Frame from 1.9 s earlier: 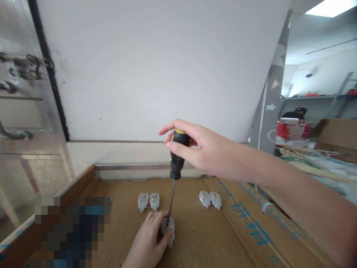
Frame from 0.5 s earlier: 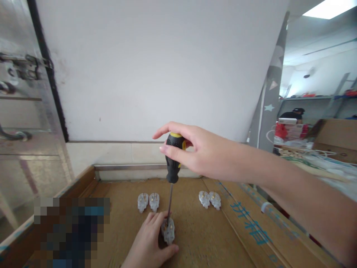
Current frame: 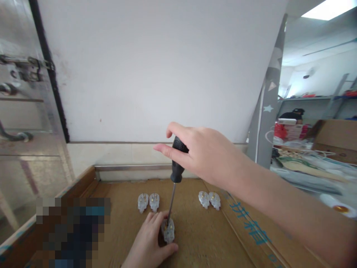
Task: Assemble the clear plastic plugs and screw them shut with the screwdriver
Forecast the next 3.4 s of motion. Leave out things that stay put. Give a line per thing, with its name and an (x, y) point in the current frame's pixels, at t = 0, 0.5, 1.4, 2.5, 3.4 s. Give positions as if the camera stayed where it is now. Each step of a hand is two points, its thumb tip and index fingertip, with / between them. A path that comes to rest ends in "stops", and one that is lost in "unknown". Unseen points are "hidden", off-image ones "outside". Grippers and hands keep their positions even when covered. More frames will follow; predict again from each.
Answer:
black and yellow screwdriver: (177, 170) (173, 168) (172, 172) (176, 171) (171, 177)
left hand: (169, 247)/(172, 215) (169, 248)/(172, 213) (166, 238)/(173, 215) (166, 244)/(171, 215) (166, 243)/(172, 215)
right hand: (161, 144)/(167, 141) (163, 147)/(160, 141) (163, 149)/(154, 142) (161, 151)/(164, 140) (164, 160)/(154, 144)

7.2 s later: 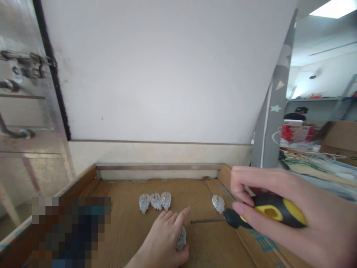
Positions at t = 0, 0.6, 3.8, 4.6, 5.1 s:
black and yellow screwdriver: (251, 214) (210, 184) (212, 177) (209, 178) (191, 170)
left hand: (183, 248)/(190, 212) (181, 255)/(182, 214) unknown
right hand: (236, 200)/(249, 213) (208, 131)/(211, 156) (204, 133)/(210, 151) (190, 140)/(201, 154) (175, 131)/(182, 143)

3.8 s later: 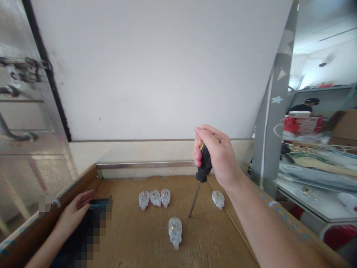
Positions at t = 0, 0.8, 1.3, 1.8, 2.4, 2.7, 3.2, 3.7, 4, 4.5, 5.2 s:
black and yellow screwdriver: (203, 172) (199, 172) (184, 166) (209, 153) (195, 171) (195, 180) (175, 166) (190, 165) (185, 167) (171, 172) (180, 170)
right hand: (194, 128)/(201, 146) (180, 136)/(191, 149) (167, 127)/(175, 139) (197, 114)/(207, 136) (191, 127)/(198, 150) (194, 129)/(200, 154) (164, 131)/(180, 146) (196, 149)/(187, 155) (180, 143)/(175, 145) (163, 152)/(157, 152) (180, 165)/(172, 163)

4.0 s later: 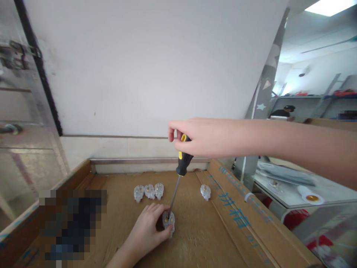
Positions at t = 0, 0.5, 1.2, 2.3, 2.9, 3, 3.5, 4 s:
black and yellow screwdriver: (182, 165) (170, 170) (178, 169) (177, 168) (174, 167) (173, 168) (176, 170) (180, 156)
left hand: (168, 227)/(170, 212) (169, 226)/(174, 204) (171, 231)/(174, 215) (169, 228)/(174, 213) (170, 228)/(173, 213) (169, 228)/(173, 213) (169, 228)/(173, 213) (166, 213)/(169, 209)
right hand: (178, 145)/(173, 146) (164, 153)/(158, 152) (179, 164)/(171, 163) (175, 162)/(160, 150) (177, 158)/(164, 154) (176, 158)/(164, 155) (181, 163)/(167, 160) (183, 151)/(172, 143)

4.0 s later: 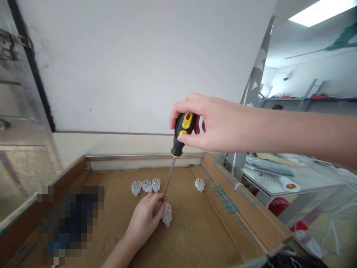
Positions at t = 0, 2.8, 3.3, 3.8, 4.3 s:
black and yellow screwdriver: (178, 145) (195, 207) (199, 213) stops
clear plastic plug cover: hidden hidden (165, 208) (165, 194) (167, 189)
left hand: (164, 203)/(167, 199) (167, 226)/(167, 195) (166, 229)/(165, 193) (160, 207)/(162, 194) (154, 198)/(157, 199)
right hand: (182, 140)/(172, 133) (181, 213)/(187, 198) (165, 215)/(165, 205) (165, 195)/(163, 191) (166, 194)/(165, 186)

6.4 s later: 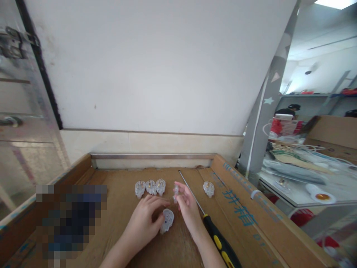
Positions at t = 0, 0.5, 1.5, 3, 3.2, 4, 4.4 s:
clear plastic plug cover: (176, 194) (177, 194) (168, 201) (166, 204) (167, 204) (171, 202) (178, 191)
left hand: (160, 213)/(171, 207) (157, 203)/(159, 198) (159, 198)/(161, 193) (159, 200)/(163, 191) (158, 199)/(162, 188) (158, 203)/(163, 188) (157, 203)/(158, 203)
right hand: (176, 194)/(175, 183) (175, 194)/(174, 183) (172, 194)/(163, 191) (170, 195)/(163, 207) (171, 194)/(165, 208) (173, 193)/(166, 206) (184, 187)/(174, 185)

